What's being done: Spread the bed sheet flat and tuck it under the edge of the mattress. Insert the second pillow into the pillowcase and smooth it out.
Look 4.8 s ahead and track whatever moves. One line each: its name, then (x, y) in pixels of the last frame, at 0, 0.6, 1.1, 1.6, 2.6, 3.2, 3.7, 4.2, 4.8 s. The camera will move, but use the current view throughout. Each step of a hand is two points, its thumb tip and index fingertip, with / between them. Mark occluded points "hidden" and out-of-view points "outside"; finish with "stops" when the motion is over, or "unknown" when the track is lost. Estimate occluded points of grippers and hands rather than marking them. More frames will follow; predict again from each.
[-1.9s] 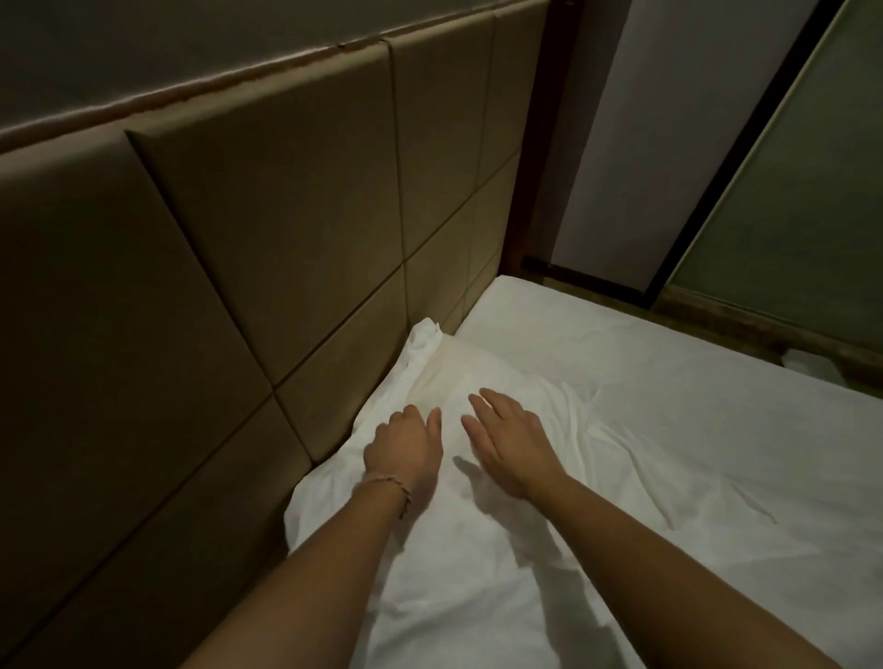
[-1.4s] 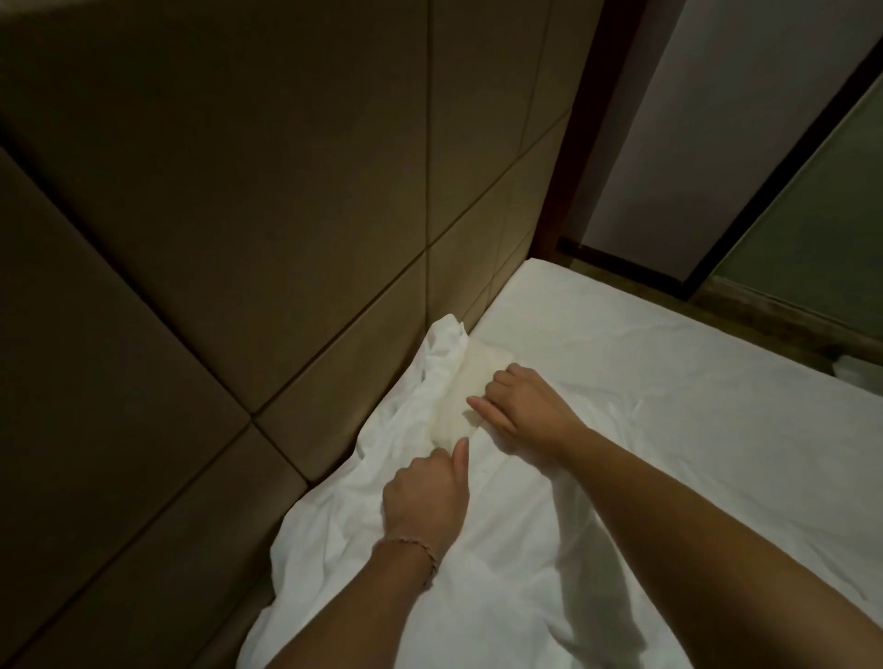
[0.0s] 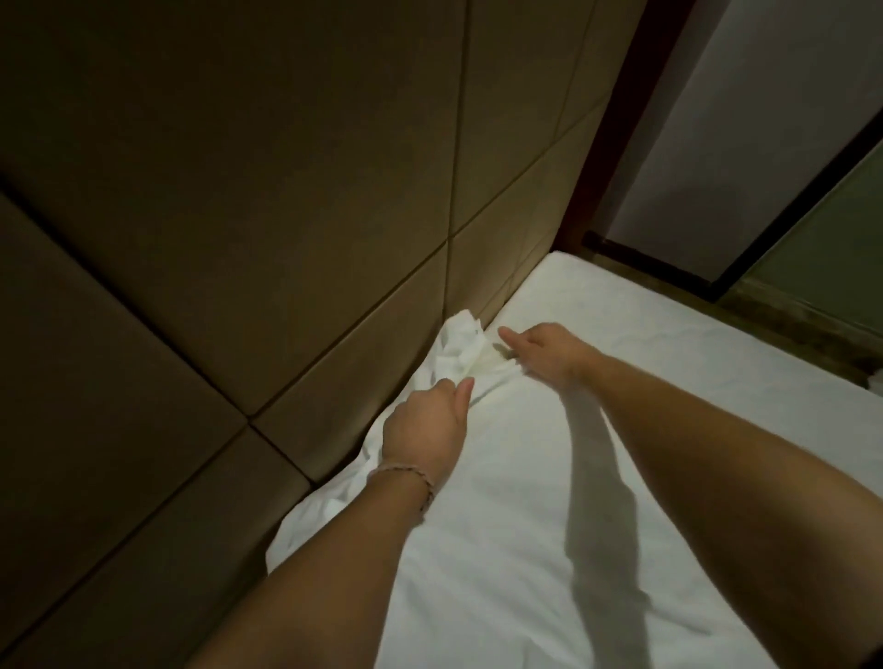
white duvet: (510, 545) (542, 647) (496, 641) outside stops
left hand: (466, 377)/(446, 403) (430, 318)/(423, 352) (388, 426)/(356, 421) (531, 499)/(497, 458) unknown
right hand: (498, 330)/(511, 368) (475, 215)/(492, 263) (420, 383)/(425, 343) (564, 490)/(566, 440) unknown

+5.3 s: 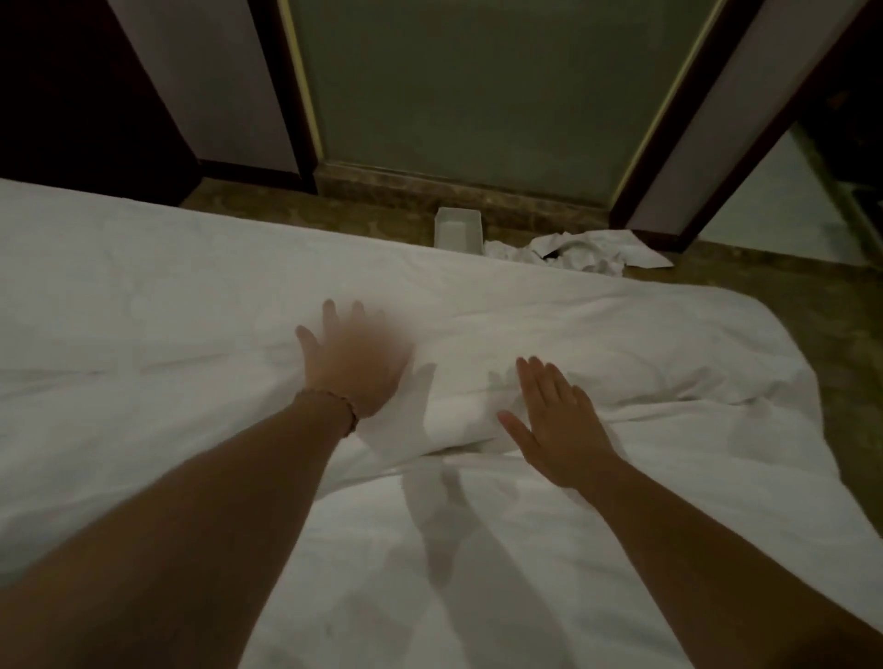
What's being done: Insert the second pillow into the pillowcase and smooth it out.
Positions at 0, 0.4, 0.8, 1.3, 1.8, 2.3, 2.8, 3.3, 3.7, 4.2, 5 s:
white duvet: (386, 503) (383, 510) (368, 523) (367, 566) (330, 602) (356, 611) (356, 611) (386, 634) (425, 658) outside outside
left hand: (406, 343)/(378, 309) (401, 364)/(379, 379) (405, 410)/(381, 448) (360, 599)/(326, 633) outside outside (648, 579)/(602, 578) (752, 654)/outside outside outside outside
right hand: (504, 408)/(524, 360) (467, 367)/(486, 366) (475, 415)/(514, 451) (520, 617)/(581, 616) outside outside (650, 526)/(625, 473) (745, 593)/(724, 585) outside outside outside

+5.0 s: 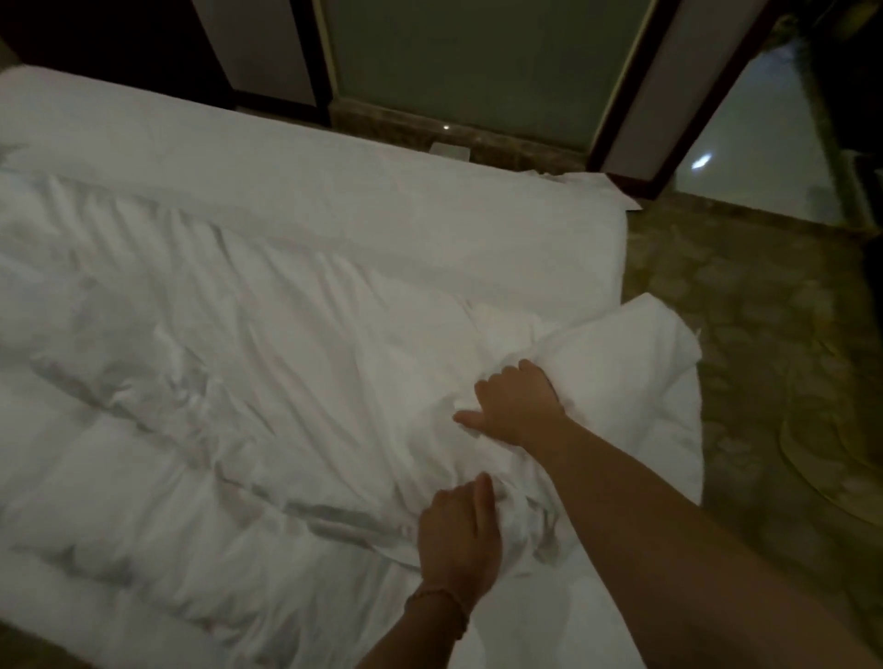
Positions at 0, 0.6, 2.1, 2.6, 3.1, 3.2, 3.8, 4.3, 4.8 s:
white duvet: (283, 421) (380, 459) (342, 516) (280, 536) (473, 414) (479, 408) (533, 404) (499, 406) (520, 403)
left hand: (480, 475)/(492, 508) (592, 614)/(557, 578) outside (523, 542)/(475, 548) (628, 367)/(587, 354) (617, 363)/(580, 355) (637, 311)/(593, 336) (606, 341)/(566, 350) (616, 311)/(577, 324)
right hand: (456, 409)/(487, 393) (728, 622)/(784, 656) outside (713, 635)/(721, 624) (713, 411)/(717, 432) (709, 393)/(704, 420) (787, 380)/(760, 409) (707, 381)/(707, 403) (759, 345)/(748, 373)

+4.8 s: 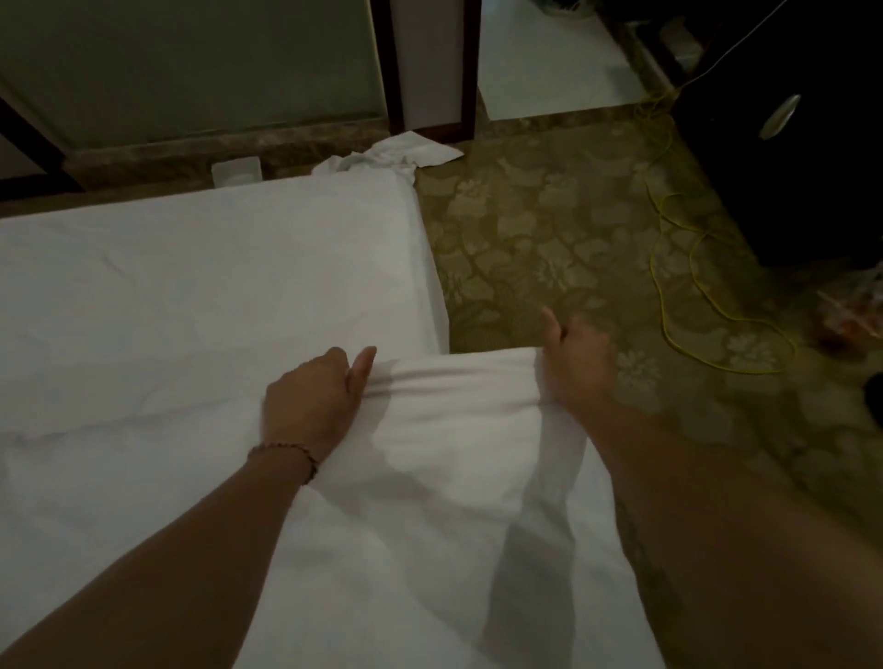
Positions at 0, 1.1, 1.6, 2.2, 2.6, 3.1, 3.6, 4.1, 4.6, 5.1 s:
white duvet: (276, 545) (197, 536) (197, 536) (197, 536) (197, 536) outside outside outside (257, 529) (257, 529)
left hand: (363, 351)/(333, 382) (332, 539)/(329, 484) outside/(139, 618) outside outside outside outside outside outside outside
right hand: (551, 309)/(559, 340) (365, 589)/(376, 520) outside/(332, 622) unknown

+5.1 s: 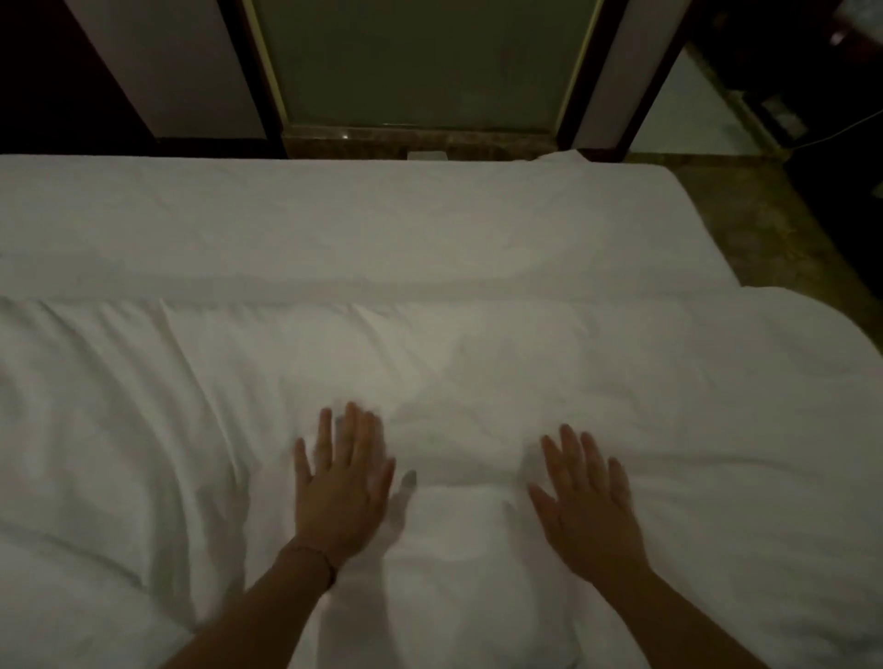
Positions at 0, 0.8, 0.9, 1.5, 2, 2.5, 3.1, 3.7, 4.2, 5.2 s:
left hand: (389, 461)/(369, 422) (558, 355)/(528, 327) (615, 340)/(603, 309) (659, 344)/(639, 316) (693, 386)/(674, 355) (714, 390)/(692, 360) (747, 443)/(710, 406) (733, 452)/(704, 412) (791, 487)/(770, 447) unknown
right hand: (538, 489)/(554, 447) (625, 380)/(626, 345) (621, 356)/(619, 320) (698, 338)/(701, 310) (722, 382)/(721, 351) (784, 375)/(785, 348) (805, 457)/(806, 423) outside outside unknown

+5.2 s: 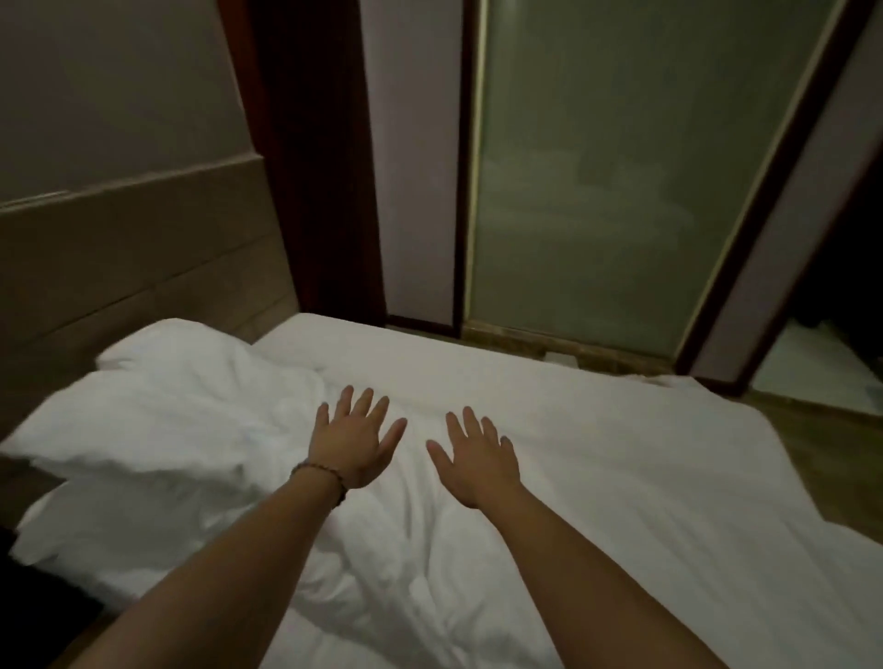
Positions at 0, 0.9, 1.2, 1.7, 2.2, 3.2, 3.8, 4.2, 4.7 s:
white duvet: (490, 538) (490, 538) (490, 538) (296, 461) (237, 443) (217, 446) (219, 460) (218, 456) (176, 434)
left hand: (401, 417)/(387, 390) (234, 415)/(239, 403) (227, 446)/(233, 427) (199, 465)/(188, 468) (143, 445)/(122, 460) (121, 445)/(103, 465) (116, 456)/(113, 458) (77, 476)/(94, 465) (84, 402)/(95, 395)
right hand: (430, 438)/(451, 408) (274, 425)/(308, 413) (270, 463)/(308, 469) (234, 481)/(272, 485) (175, 455)/(186, 489) (140, 470)/(156, 490) (127, 522)/(144, 526) (144, 527)/(165, 550) (95, 433)/(131, 413)

